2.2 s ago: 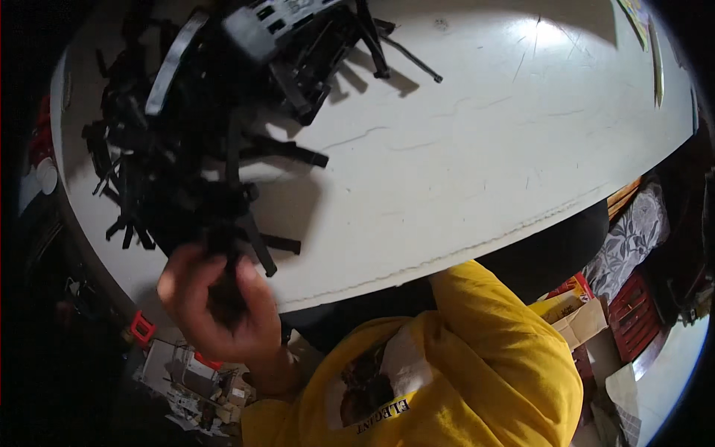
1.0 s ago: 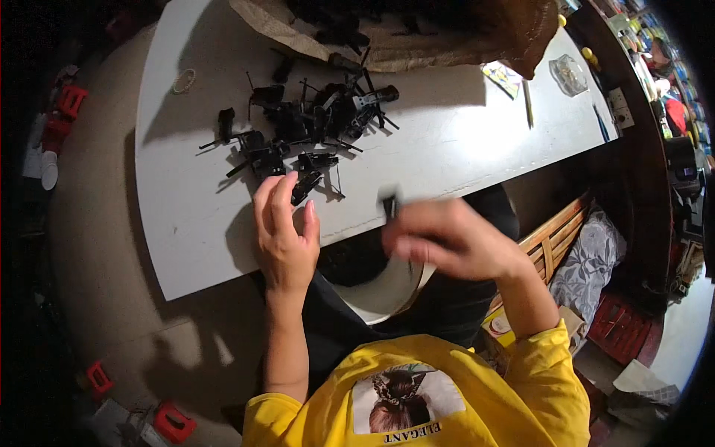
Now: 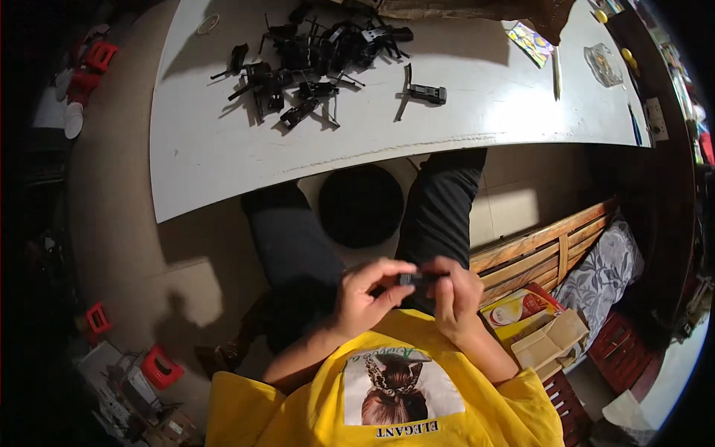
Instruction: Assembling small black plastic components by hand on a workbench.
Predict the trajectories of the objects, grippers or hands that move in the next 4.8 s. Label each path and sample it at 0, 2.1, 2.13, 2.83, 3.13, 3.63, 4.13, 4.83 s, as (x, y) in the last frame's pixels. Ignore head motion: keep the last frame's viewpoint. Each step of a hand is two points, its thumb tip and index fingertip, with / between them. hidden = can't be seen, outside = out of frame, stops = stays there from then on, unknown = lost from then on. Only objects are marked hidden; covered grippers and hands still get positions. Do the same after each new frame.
black plastic part with T-shaped stem: (425, 94) (425, 94) (425, 94) (393, 227) (404, 241) (405, 251) (393, 239) (397, 270)
small black plastic part: (416, 279) (351, 251) (334, 248) (331, 245) (328, 260) (330, 268) (345, 276) (346, 282)
left hand: (410, 286)/(409, 268) (343, 257)/(348, 236) (331, 248)/(339, 234) (385, 240)/(368, 211) (378, 255)/(368, 235) (391, 261)/(380, 235) (390, 250)/(386, 228) (405, 289)/(381, 263)
right hand: (441, 274)/(429, 265) (389, 217)/(384, 196) (403, 188)/(393, 162) (410, 206)/(412, 204) (405, 242)/(419, 214) (427, 275)/(408, 234) (404, 234)/(406, 235) (407, 229)/(401, 253)

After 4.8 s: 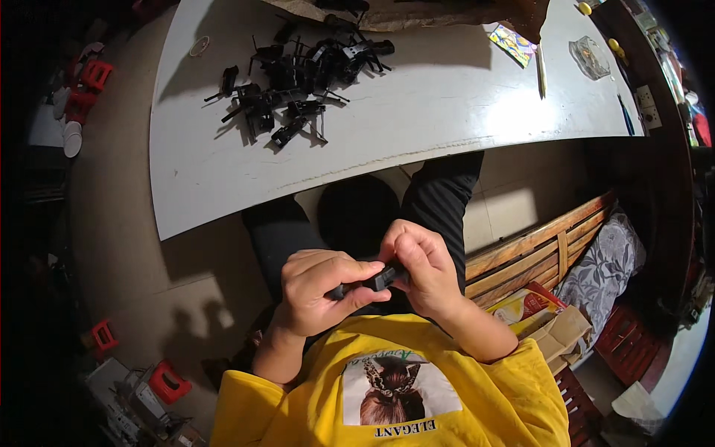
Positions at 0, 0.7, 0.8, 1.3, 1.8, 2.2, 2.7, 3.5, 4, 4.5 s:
black plastic part with T-shaped stem: (383, 277) (373, 324) (374, 306) hidden hidden hidden hidden hidden hidden hidden
small black plastic part: (337, 292) (338, 320) (341, 305) hidden hidden hidden hidden hidden hidden hidden
small black plastic part: (288, 132) (288, 132) (288, 132) (284, 135) (311, 140) (267, 129) (345, 202) (377, 290) (375, 321) (340, 293)
black plastic part with thin stem: (306, 108) (306, 108) (306, 108) (306, 108) (306, 108) (372, 101) stops
black plastic part with thin stem: hidden hidden hidden hidden (336, 161) (303, 130) stops
left hand: (394, 296)/(370, 272) (376, 334)/(378, 310) (379, 324)/(381, 295) (289, 146)/(277, 130) (305, 158)/(298, 146) (257, 141)/(255, 133) (346, 222)/(337, 191) (379, 308)/(385, 282) (381, 336)/(372, 319) (340, 301)/(339, 289)
right hand: (394, 238)/(390, 261) (380, 330)/(374, 324) (379, 318)/(377, 311) (383, 270)/(378, 251) (362, 197)/(352, 167) (350, 138)/(344, 122) (358, 225)/(359, 182) (387, 288)/(391, 286) (381, 316)/(375, 319) (345, 283)/(345, 301)

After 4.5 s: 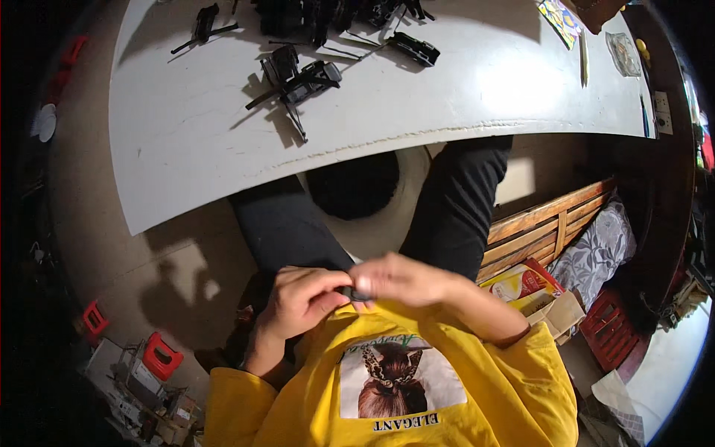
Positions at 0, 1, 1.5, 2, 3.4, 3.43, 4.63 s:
small black plastic part: (355, 294) (293, 250) (313, 276) (264, 313) (413, 273) (408, 269) hidden
black plastic part with thin stem: (413, 48) (413, 48) (413, 48) (413, 48) (413, 48) (413, 48) (435, 75)
left hand: (352, 299)/(349, 282) (292, 219)/(298, 244) (331, 272)/(334, 238) (280, 299)/(290, 293) (408, 282)/(379, 262) (406, 278)/(378, 260) (379, 213)/(381, 196)
right hand: (357, 275)/(353, 291) (359, 177)/(354, 168) (356, 258)/(340, 261) (292, 298)/(283, 268) (421, 249)/(396, 238) (419, 251)/(394, 239) (438, 85)/(444, 55)

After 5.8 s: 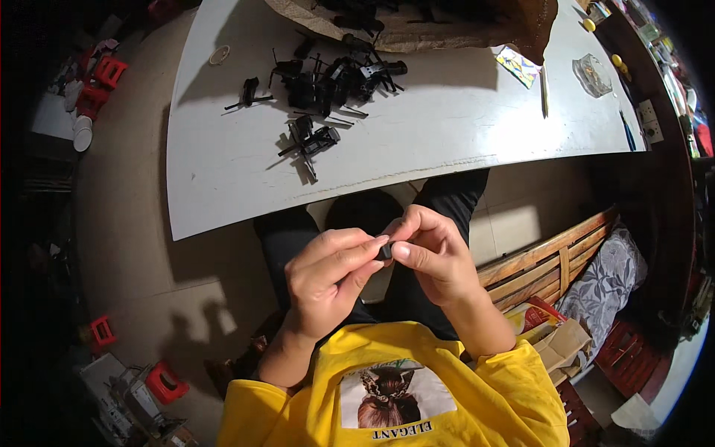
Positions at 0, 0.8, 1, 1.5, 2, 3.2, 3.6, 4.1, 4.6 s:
black plastic part with thin stem: (384, 251) (370, 285) (372, 307) hidden hidden hidden hidden hidden hidden
black plastic part with thin stem: (302, 129) (302, 129) (302, 129) (302, 129) (305, 163) (369, 319) (363, 232) (375, 268) (377, 280)
left hand: (377, 258)/(377, 240) (379, 294)/(361, 270) (371, 319)/(371, 296) (342, 265)/(341, 235) (278, 204)/(284, 165) (361, 343)/(368, 323) (355, 258)/(345, 231) (357, 293)/(361, 262) (370, 302)/(378, 276)
right hand: (392, 251)/(398, 242) (382, 265)/(374, 271) (380, 313)/(369, 309) (341, 165)/(350, 148) (340, 176)/(343, 186) (370, 331)/(367, 317) (357, 251)/(358, 228) (402, 304)/(385, 237) (376, 295)/(387, 264)

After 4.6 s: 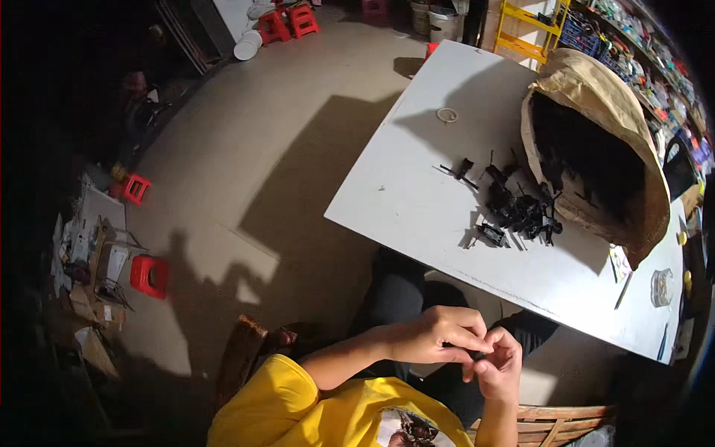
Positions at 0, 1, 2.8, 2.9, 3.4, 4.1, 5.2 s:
black plastic part with thin stem: (477, 355) (421, 292) (464, 277) (455, 282) (447, 324) hidden hidden
small black plastic part: hidden hidden (497, 260) (490, 275) (482, 337) (476, 343) (446, 335)
left hand: (467, 367)/(490, 352) (425, 282)/(431, 286) (484, 275)/(488, 254) (475, 282)/(482, 266) (469, 343)/(486, 324) (467, 350)/(494, 332) (450, 349)/(454, 327)
right hand: (477, 364)/(487, 349) (491, 248)/(497, 236) (490, 261)/(484, 257) (485, 280)/(487, 281) (510, 350)/(490, 320) (484, 341)/(487, 339) (458, 340)/(454, 333)

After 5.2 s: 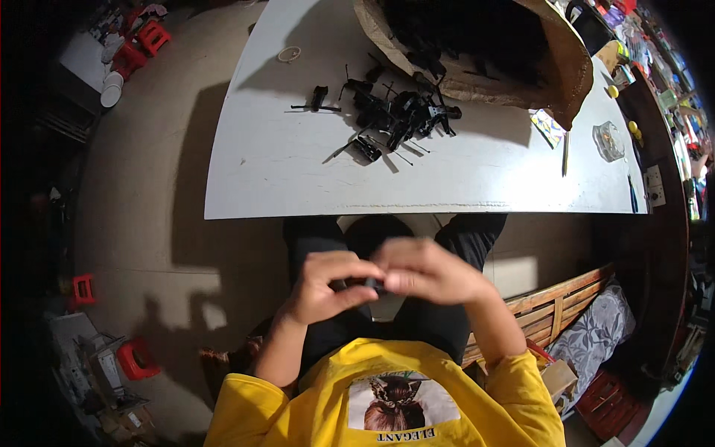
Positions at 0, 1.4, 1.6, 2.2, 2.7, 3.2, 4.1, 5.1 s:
black plastic part with thin stem: (366, 149) (393, 275) (389, 279) (399, 279) (386, 303) (388, 300) (364, 269) hidden
small black plastic part: (371, 284) (353, 282) (355, 285) (352, 288) (353, 302) (355, 301) (335, 262) hidden
small black plastic part: hidden hidden hidden hidden hidden (403, 136) (403, 136) (403, 264)
left hand: (381, 299)/(377, 272) (393, 293)/(397, 267) (396, 294)/(399, 271) (399, 300)/(384, 274) (393, 316)/(383, 296) (397, 310)/(385, 293) (344, 271)/(350, 258) (394, 279)/(394, 258)
right hand: (385, 285)/(382, 277) (392, 294)/(395, 276) (404, 277)/(406, 272) (442, 274)/(393, 268) (396, 289)/(391, 294) (400, 288)/(392, 295) (392, 201)/(396, 176) (396, 276)/(403, 265)

